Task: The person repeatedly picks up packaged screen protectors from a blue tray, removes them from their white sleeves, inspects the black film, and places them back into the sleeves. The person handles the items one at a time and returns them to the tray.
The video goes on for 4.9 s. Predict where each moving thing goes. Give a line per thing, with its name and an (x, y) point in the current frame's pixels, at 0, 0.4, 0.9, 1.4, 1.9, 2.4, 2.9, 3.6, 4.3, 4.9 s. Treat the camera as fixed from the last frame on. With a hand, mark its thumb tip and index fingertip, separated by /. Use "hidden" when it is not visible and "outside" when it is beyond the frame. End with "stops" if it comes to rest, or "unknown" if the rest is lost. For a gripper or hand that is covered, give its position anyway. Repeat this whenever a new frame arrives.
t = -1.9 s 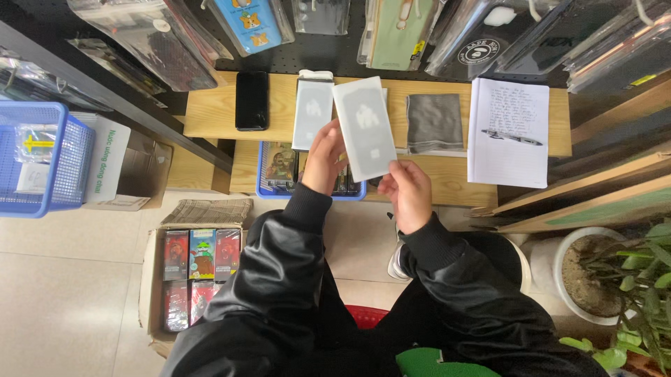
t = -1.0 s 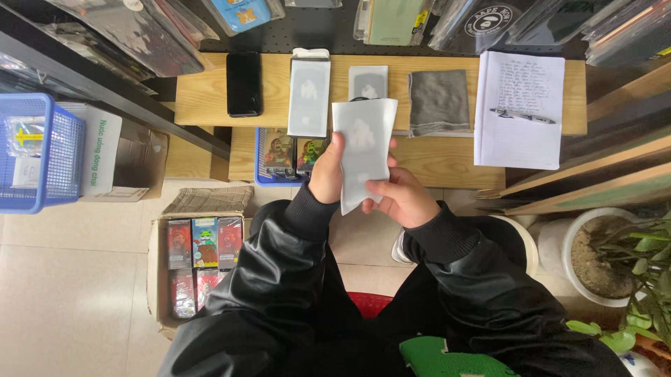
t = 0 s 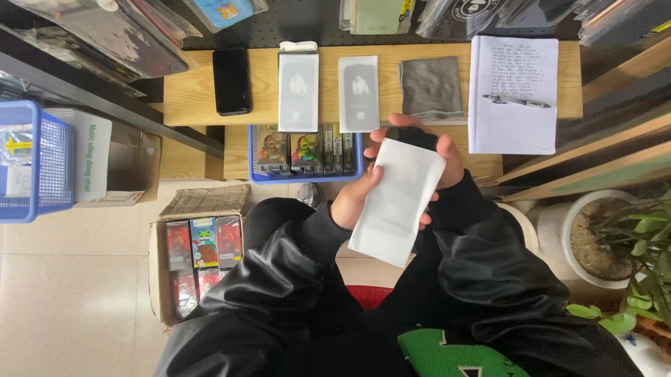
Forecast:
translucent white sleeve: (396, 202) (412, 219) (392, 204) (381, 203) (367, 177) (359, 172) (323, 151) (359, 172) (330, 158) (354, 171)
black screen protector with gorilla logo: (404, 168) (459, 111) (403, 162) (388, 175) (374, 163) (365, 159) (326, 136) (366, 162) (337, 143) (364, 162)
left hand: (380, 169)/(431, 182) (399, 193)/(436, 209) (374, 162)/(428, 174) (367, 159)/(416, 169) (351, 143)/(397, 149) (339, 142)/(369, 141) (296, 126)/(341, 110) (338, 147)/(361, 142) (312, 127)/(354, 120) (346, 143)/(368, 133)
right hand: (448, 143)/(394, 122) (518, 89)/(483, 66) (443, 116)/(408, 102) (422, 129)/(386, 117) (415, 137)/(400, 103) (382, 173)/(368, 128) (337, 229)/(313, 194) (383, 171)/(363, 135) (341, 233)/(318, 197) (377, 179)/(356, 141)

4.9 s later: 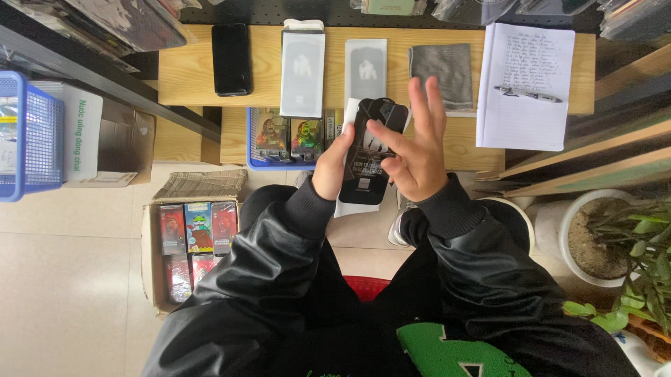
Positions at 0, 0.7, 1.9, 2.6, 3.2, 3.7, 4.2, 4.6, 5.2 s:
translucent white sleeve: (361, 160) (341, 147) (361, 171) (351, 157) (331, 144) (339, 153) (330, 151) (329, 150) (341, 152)
black screen protector with gorilla logo: (372, 152) (348, 134) (377, 166) (370, 148) (338, 127) (342, 129) (325, 123) (322, 122) (339, 133)
left hand: (354, 131)/(377, 121) (317, 108)/(359, 106) (370, 138)/(402, 162) (359, 124)/(383, 115) (303, 100)/(355, 104) (311, 107)/(362, 111) (292, 103)/(346, 101) (293, 107)/(342, 101) (308, 111)/(362, 108)
right hand: (387, 170)/(366, 129) (357, 218)/(332, 174) (403, 169)/(381, 123) (370, 186)/(358, 134) (356, 231)/(330, 185) (356, 222)/(335, 177) (371, 201)/(350, 161) (372, 203)/(353, 159) (391, 179)/(364, 136)

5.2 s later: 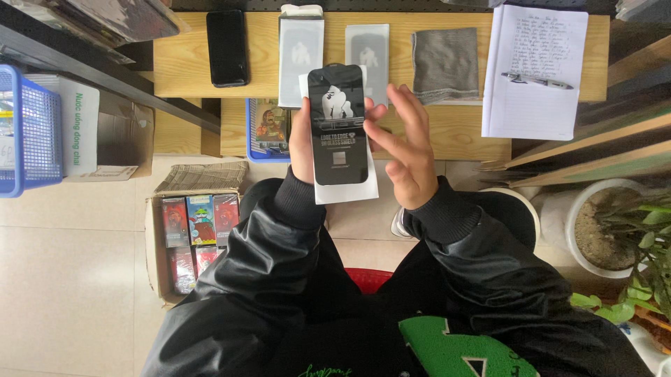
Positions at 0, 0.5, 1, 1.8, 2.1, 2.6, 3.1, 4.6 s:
translucent white sleeve: (341, 145) (350, 161) (359, 172) (329, 141) (329, 141) (336, 141) (332, 137) (370, 112)
black screen protector with gorilla logo: (338, 125) (356, 124) (369, 153) (330, 110) (331, 109) (336, 110) (339, 114) (398, 140)
left hand: (306, 102)/(362, 98) (326, 106)/(372, 97) (347, 122)/(401, 131) (296, 99)/(316, 77) (297, 102)/(312, 80) (301, 102)/(311, 86) (319, 99)/(315, 78) (384, 134)/(356, 80)
right hand: (392, 174)/(364, 129) (406, 159)/(382, 111) (429, 147)/(406, 96) (384, 187)/(378, 123) (383, 185)/(375, 126) (369, 194)/(356, 144) (373, 206)/(350, 162) (417, 111)/(391, 89)

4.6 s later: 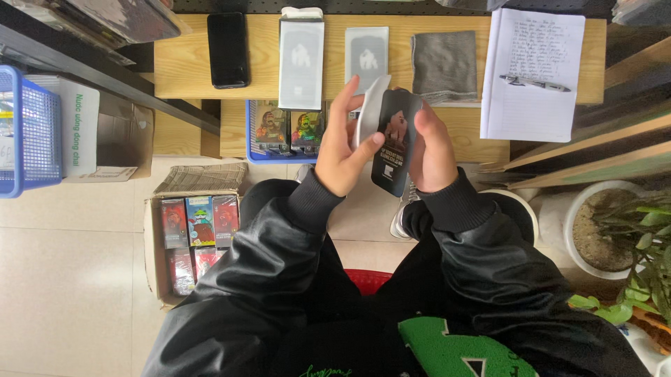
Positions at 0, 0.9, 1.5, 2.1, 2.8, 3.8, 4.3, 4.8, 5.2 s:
translucent white sleeve: (369, 113) (353, 120) (360, 123) (362, 125) (361, 131) (359, 150) (361, 148) (362, 153) (338, 138)
black screen protector with gorilla logo: (396, 141) (412, 144) (406, 137) (402, 135) (391, 137) (371, 140) (370, 140) (371, 144) (346, 128)
left hand: (383, 136)/(354, 82) (356, 119)/(352, 115) (369, 127)/(366, 121) (381, 128)/(381, 122) (372, 137)/(365, 108) (343, 128)/(388, 125) (343, 131)/(392, 125) (354, 126)/(393, 124) (316, 106)/(358, 102)
right hand: (415, 113)/(389, 91) (462, 122)/(391, 123) (446, 112)/(388, 116) (430, 117)/(398, 99) (410, 133)/(399, 94) (405, 141)/(412, 104) (403, 137)/(407, 99) (398, 141)/(390, 96) (349, 203)/(325, 163)

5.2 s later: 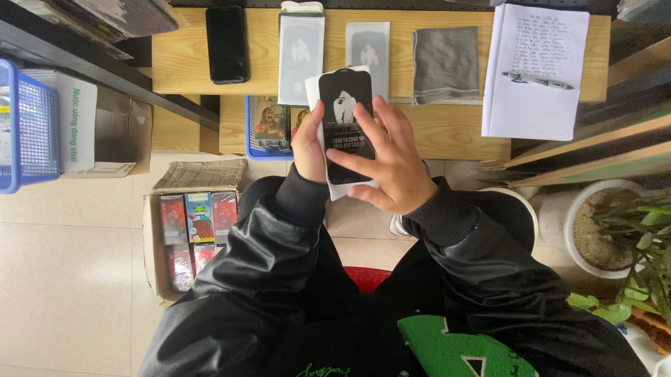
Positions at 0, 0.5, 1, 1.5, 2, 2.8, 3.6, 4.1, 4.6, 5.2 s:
translucent white sleeve: (340, 136) (341, 135) (363, 158) (364, 155) (361, 142) (378, 118) (373, 122) (381, 142) (379, 148) (373, 143)
black screen protector with gorilla logo: (348, 126) (344, 125) (372, 151) (374, 150) (374, 137) (407, 129) (440, 99) (395, 114) (378, 150) (373, 146)
left hand: (317, 103)/(359, 100) (311, 95)/(359, 92) (354, 113)/(392, 115) (361, 121)/(399, 142) (356, 122)/(387, 116) (370, 124)/(372, 135) (374, 130)/(379, 118) (384, 132)/(382, 127) (381, 127)/(378, 124) (369, 118)/(367, 119)
right hand: (351, 202)/(326, 161) (347, 210)/(322, 173) (383, 167)/(358, 125) (406, 145)/(390, 95) (401, 133)/(416, 82) (441, 104)/(443, 74) (512, 82)/(487, 71) (411, 118)/(418, 87) (391, 131)/(395, 107) (388, 132)/(409, 87)

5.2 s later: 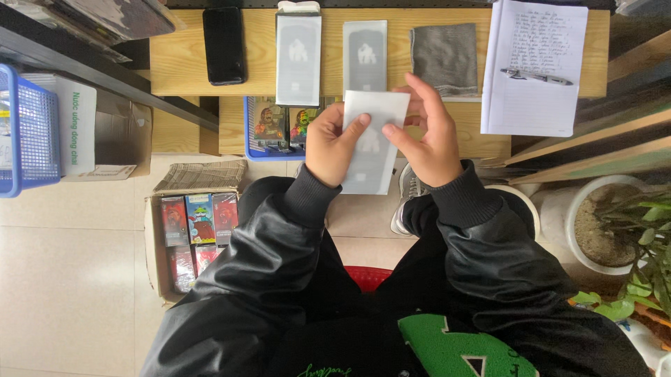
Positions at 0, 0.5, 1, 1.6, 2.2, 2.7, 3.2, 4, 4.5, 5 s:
translucent white sleeve: (371, 141) (345, 137) (376, 135) (376, 162) (374, 162) (329, 125) (359, 82) (296, 49) (301, 58) (301, 53)
black screen protector with gorilla logo: (371, 145) (345, 141) (376, 140) (375, 166) (373, 165) (330, 130) (359, 87) (295, 51) (300, 59) (300, 55)
left hand: (367, 117)/(365, 118) (296, 90)/(313, 98) (357, 114)/(364, 131) (386, 123)/(380, 140) (355, 115)/(368, 138) (280, 89)/(297, 103) (356, 113)/(352, 112) (292, 68)/(288, 59) (288, 80)/(273, 52) (329, 88)/(293, 70)
right hand: (385, 131)/(406, 85) (349, 182)/(346, 176) (369, 143)/(366, 157) (394, 126)/(396, 142) (398, 121)/(398, 138) (354, 170)/(355, 188) (373, 132)/(364, 154) (364, 147)/(365, 159) (362, 155)/(360, 164) (357, 164)/(354, 161)

